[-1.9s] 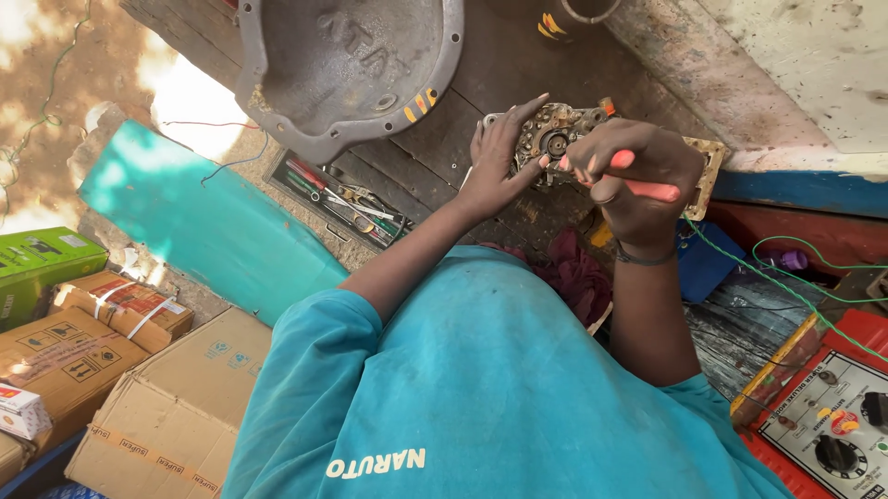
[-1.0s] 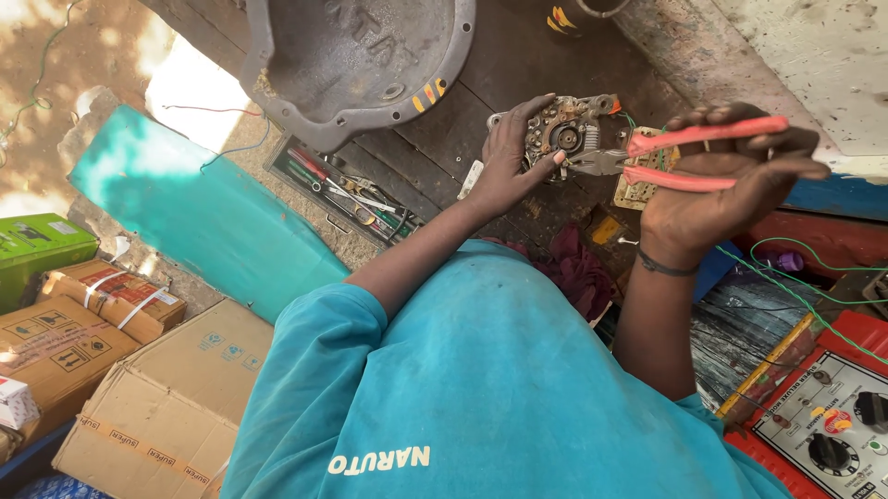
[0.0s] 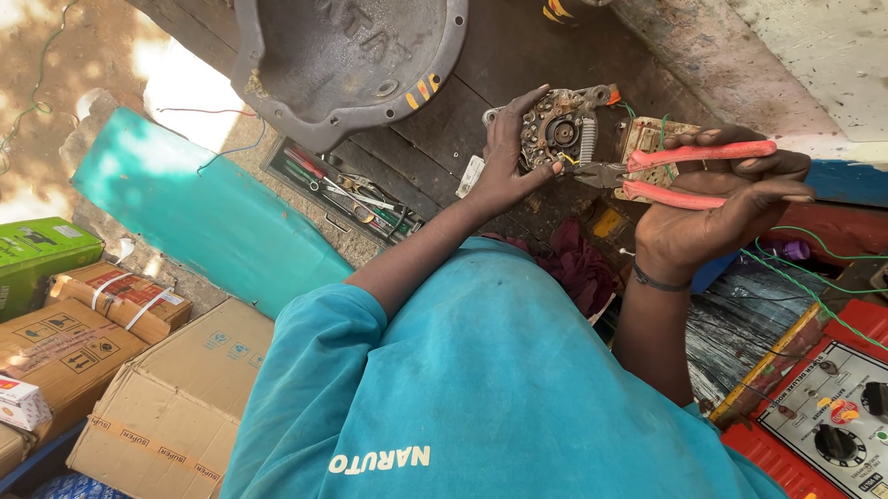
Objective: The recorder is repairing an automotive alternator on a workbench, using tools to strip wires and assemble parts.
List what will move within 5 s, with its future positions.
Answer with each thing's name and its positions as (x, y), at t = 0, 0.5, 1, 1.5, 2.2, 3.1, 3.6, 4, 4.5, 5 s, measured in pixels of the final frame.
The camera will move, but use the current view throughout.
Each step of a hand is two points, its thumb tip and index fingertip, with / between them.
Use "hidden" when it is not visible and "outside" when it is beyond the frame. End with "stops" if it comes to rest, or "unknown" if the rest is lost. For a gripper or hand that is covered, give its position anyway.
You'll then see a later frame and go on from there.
red-handled pliers: (658, 175) (658, 173) (639, 166) (628, 164) (637, 147) (622, 162) (607, 125) (614, 118) (648, 122) (605, 174)
alternator: (558, 129) (558, 129) (558, 129) (558, 129) (550, 136) (561, 136) (554, 147) (556, 141) (558, 143) (551, 140)
left hand: (561, 169)/(539, 91) (561, 170)/(540, 90) (557, 168)/(542, 90) (554, 164)/(539, 90) (532, 103)/(553, 91) (526, 132)/(531, 97) (537, 84)/(550, 76) (551, 167)/(529, 102) (521, 115)/(511, 75) (495, 141)/(483, 106)
right hand: (799, 204)/(758, 145) (804, 205)/(752, 162) (780, 196)/(727, 148) (762, 190)/(706, 158) (797, 160)/(722, 128) (760, 181)/(711, 148) (709, 86)/(657, 87) (696, 89)/(667, 75) (744, 86)/(709, 92) (652, 161)/(635, 158)

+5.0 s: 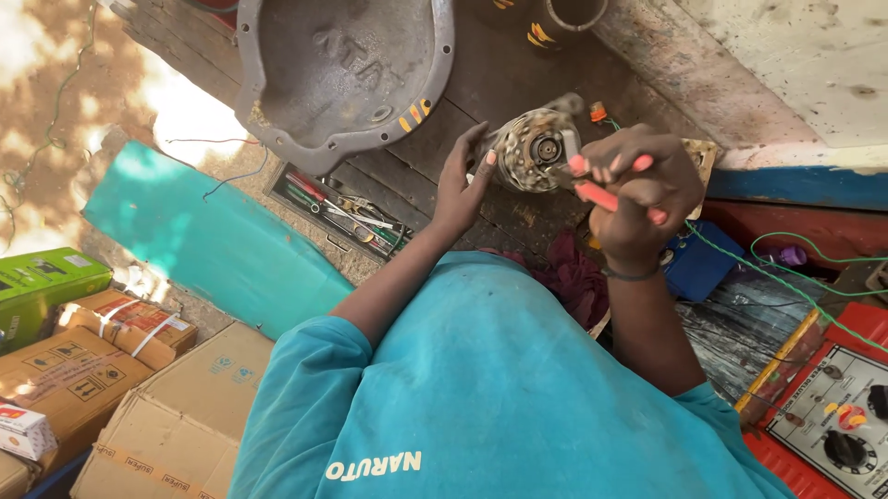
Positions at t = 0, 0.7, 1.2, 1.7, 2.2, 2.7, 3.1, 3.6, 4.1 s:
red-handled pliers: (594, 180) (609, 137) (618, 181) (599, 142) (580, 172) (635, 167) (656, 173) (656, 162) (660, 167)
alternator: (540, 148) (544, 159) (549, 150) (544, 162) (545, 154) (542, 157) (553, 155) (558, 143) (561, 140)
left hand: (493, 156)/(481, 123) (524, 180)/(499, 129) (513, 175)/(487, 124) (504, 175)/(475, 128) (506, 174)/(485, 129) (522, 170)/(509, 122) (528, 158)/(525, 117) (565, 171)/(572, 148) (564, 175)/(571, 155)
right hand: (636, 165)/(622, 165) (682, 120)/(658, 109) (665, 161)/(665, 165) (630, 117)/(624, 115) (614, 159)/(604, 163) (745, 171)/(703, 154) (787, 182)/(732, 164) (812, 149)/(765, 139) (811, 165)/(774, 148)

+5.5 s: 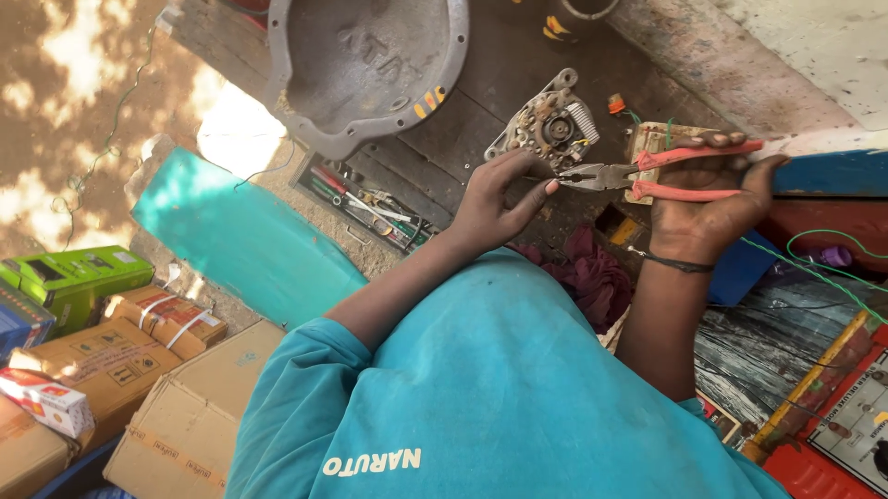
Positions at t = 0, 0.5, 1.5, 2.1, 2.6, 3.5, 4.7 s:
red-handled pliers: (655, 175) (631, 188) (591, 251) (548, 236) (527, 233) (490, 227) (490, 227)
wooden tool drawer: (368, 205) (368, 205) (368, 205) (368, 205) (368, 205) (336, 218) (323, 215)
small metal terminal piece: (558, 179) (495, 185) hidden hidden hidden hidden hidden
left hand: (554, 187)/(547, 176) (496, 181)/(490, 171) (417, 160)/(404, 140) (447, 234)/(441, 213) (344, 247)/(329, 249) (348, 229)/(342, 226) (328, 251)/(318, 241)
right hand: (794, 153)/(749, 144) (748, 173)/(720, 151) (695, 238)/(657, 249) (509, 242)/(535, 244) (524, 221)/(541, 197) (420, 274)/(428, 272) (478, 306)/(484, 316)

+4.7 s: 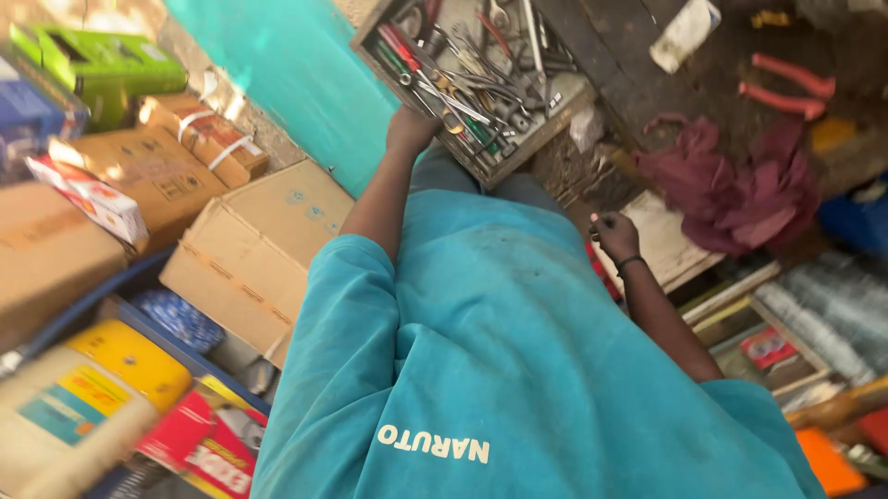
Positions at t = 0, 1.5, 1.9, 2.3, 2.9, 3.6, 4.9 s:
wooden tool drawer: (475, 76) (504, 98) (488, 101) (472, 114) (473, 126) (472, 130) (467, 113)
metal T-handle wrench: hidden hidden hidden hidden hidden (506, 117) (499, 184)
left hand: (438, 122)/(423, 107) (442, 128)/(438, 125) (421, 129)/(413, 124) (393, 156)/(391, 152) (388, 161)/(385, 152) (387, 164)/(386, 158) (382, 157)/(381, 151)
right hand: (591, 214)/(592, 226) (528, 190)/(540, 192) (510, 195)/(529, 208) (476, 223)/(499, 235) (474, 227)/(489, 241) (500, 117)/(502, 119) (492, 181)/(496, 174)

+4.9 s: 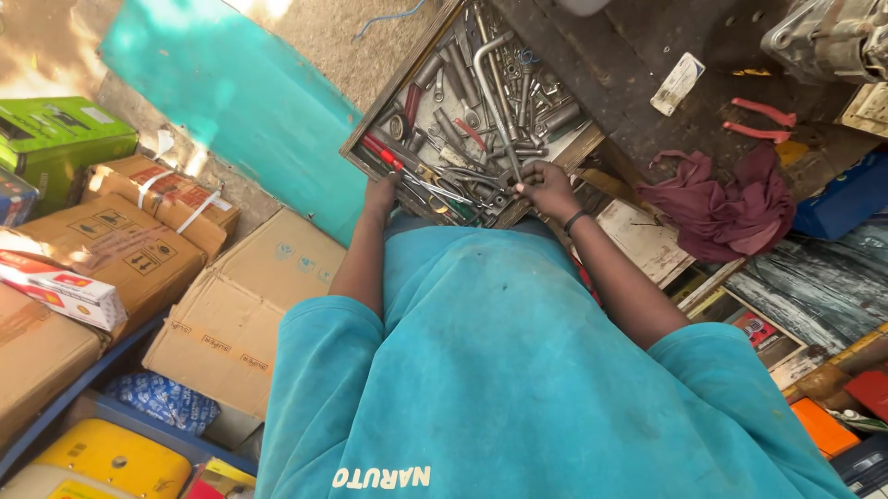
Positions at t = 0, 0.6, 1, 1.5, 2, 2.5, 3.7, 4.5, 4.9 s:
wooden tool drawer: (472, 118) (442, 106) stops
metal T-handle wrench: (524, 187) (556, 252) (579, 289) (609, 271) (735, 216) (610, 318) (582, 331) (563, 357) (580, 369)
small metal socket: hidden hidden hidden (554, 84) (623, 237) (483, 392) (456, 438) (449, 375) (482, 371)
left hand: (398, 173)/(393, 166) (508, 99)/(506, 86) (555, 78)/(549, 70) (561, 86)/(547, 81) (608, 246)/(629, 207) (455, 390)/(485, 375) (433, 435)/(466, 410) (425, 371)/(446, 347) (491, 387)/(496, 351)
right hand: (517, 185)/(520, 177) (548, 248)/(554, 242) (569, 284)/(575, 280) (589, 267)/(595, 259) (666, 246)/(688, 219) (556, 341)/(563, 302) (532, 353)/(537, 314) (523, 367)/(525, 346) (549, 376)/(560, 346)

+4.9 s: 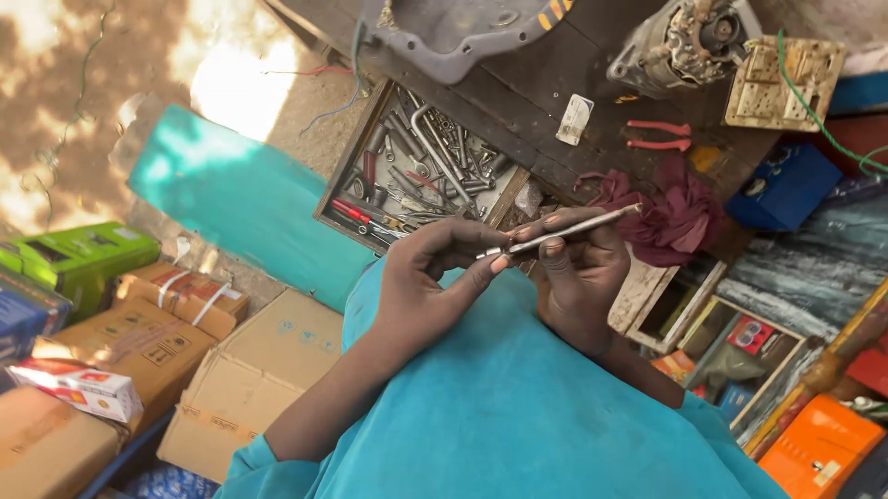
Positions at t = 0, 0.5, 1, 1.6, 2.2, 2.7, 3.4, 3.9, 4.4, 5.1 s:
metal T-handle wrench: (576, 229) (666, 176) (796, 75) outside outside outside outside outside outside outside
small metal socket: (491, 255) (599, 194) (725, 93) outside outside hidden hidden outside outside outside
left hand: (502, 264)/(500, 236) (604, 205)/(602, 186) (729, 98)/(732, 83) outside outside outside outside outside outside outside
right hand: (550, 241)/(554, 218) (629, 188)/(635, 173) (751, 93)/(770, 53) outside outside outside outside outside outside outside

